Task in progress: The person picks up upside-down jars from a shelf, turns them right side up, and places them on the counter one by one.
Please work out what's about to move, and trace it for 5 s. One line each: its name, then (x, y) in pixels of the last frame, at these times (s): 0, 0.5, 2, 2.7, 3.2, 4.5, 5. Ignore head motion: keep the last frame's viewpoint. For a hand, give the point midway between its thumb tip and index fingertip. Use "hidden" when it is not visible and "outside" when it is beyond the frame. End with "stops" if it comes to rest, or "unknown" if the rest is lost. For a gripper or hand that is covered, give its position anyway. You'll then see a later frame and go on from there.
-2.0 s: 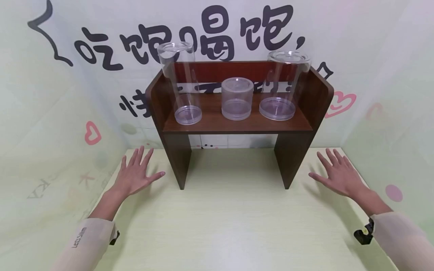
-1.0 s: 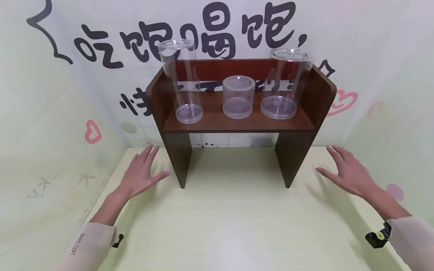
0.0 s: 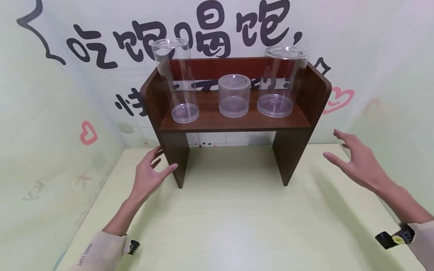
wide clear plastic jar: (280, 81) (280, 81) (280, 81) (280, 82) (281, 82) (297, 109) (292, 128)
right hand: (323, 142) (335, 124) (296, 60) (277, 57) (275, 59) (299, 95) (299, 116)

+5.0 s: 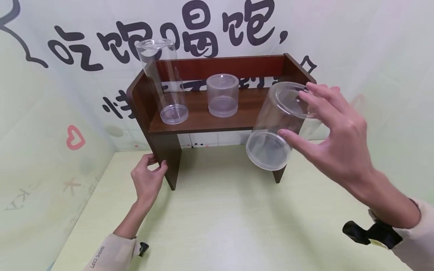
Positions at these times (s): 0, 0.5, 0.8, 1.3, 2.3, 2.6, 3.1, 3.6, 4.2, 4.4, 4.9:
wide clear plastic jar: (281, 126) (268, 145) (265, 156) (251, 172) (234, 188) (231, 192) (222, 191) (202, 189) (183, 191) (179, 194) (170, 196)
left hand: (156, 159) (156, 158) (154, 158) (180, 170) (217, 188) (218, 192) (211, 193) (193, 193) (174, 193) (169, 195) (160, 199)
right hand: (284, 114) (276, 132) (273, 146) (266, 159) (248, 175) (242, 181) (239, 186) (253, 182) (283, 165) (288, 158) (285, 142)

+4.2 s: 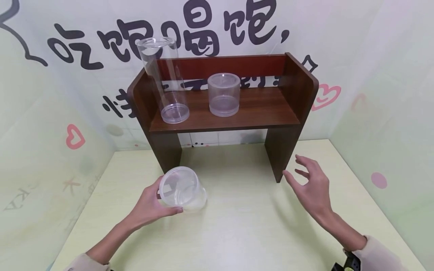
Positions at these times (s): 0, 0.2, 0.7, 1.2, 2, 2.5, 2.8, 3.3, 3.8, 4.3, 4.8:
wide clear plastic jar: (184, 190) (180, 194) (171, 196) (166, 198) (165, 198) (163, 203) stops
left hand: (174, 193) (170, 195) (161, 199) (156, 201) (152, 199) (135, 185) (129, 173) (142, 156) (182, 133) (204, 110) (212, 91)
right hand: (284, 165) (289, 158) (286, 142) (285, 137) stops

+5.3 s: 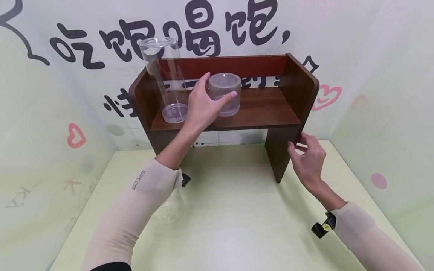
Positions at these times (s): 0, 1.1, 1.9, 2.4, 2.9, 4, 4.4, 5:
short clear plastic jar: (224, 95) (230, 97) (234, 113) (238, 138) (239, 151) (245, 161) (248, 165) (253, 169)
left hand: (216, 84) (222, 85) (227, 105) (230, 129) (230, 144) (226, 155) (228, 161) (205, 160)
right hand: (288, 138) (288, 138) (287, 138) (286, 139) (289, 145) (253, 170) (254, 170) (261, 170)

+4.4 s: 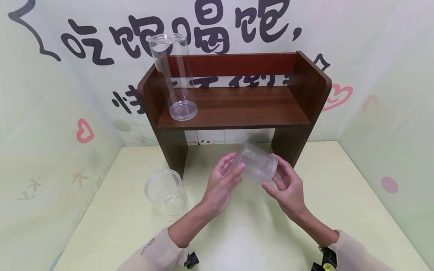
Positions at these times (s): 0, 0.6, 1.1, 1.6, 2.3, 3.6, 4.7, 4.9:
short clear plastic jar: (256, 164) (260, 168) (272, 174) (285, 186) (301, 191) (304, 192) (303, 195) (303, 195)
left hand: (235, 160) (212, 158) (165, 146) (152, 137) (158, 135) (155, 137) stops
right hand: (261, 170) (269, 169) (275, 172) (284, 181) (296, 188) (297, 186) (244, 158) (234, 147)

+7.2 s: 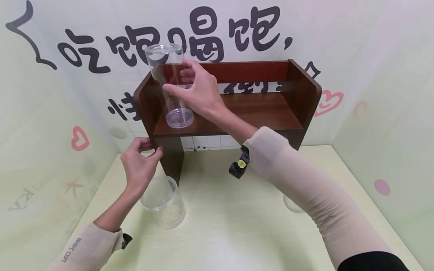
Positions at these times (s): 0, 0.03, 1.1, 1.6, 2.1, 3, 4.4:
tall narrow clear plastic jar: (172, 86) (172, 86) (192, 102) (216, 117) (241, 131) (258, 159) (256, 166)
left hand: (151, 145) (151, 145) (151, 144) (151, 144) (152, 144) (155, 150) (228, 182)
right hand: (168, 75) (168, 75) (192, 90) (218, 106) (245, 123) (263, 154) (264, 166)

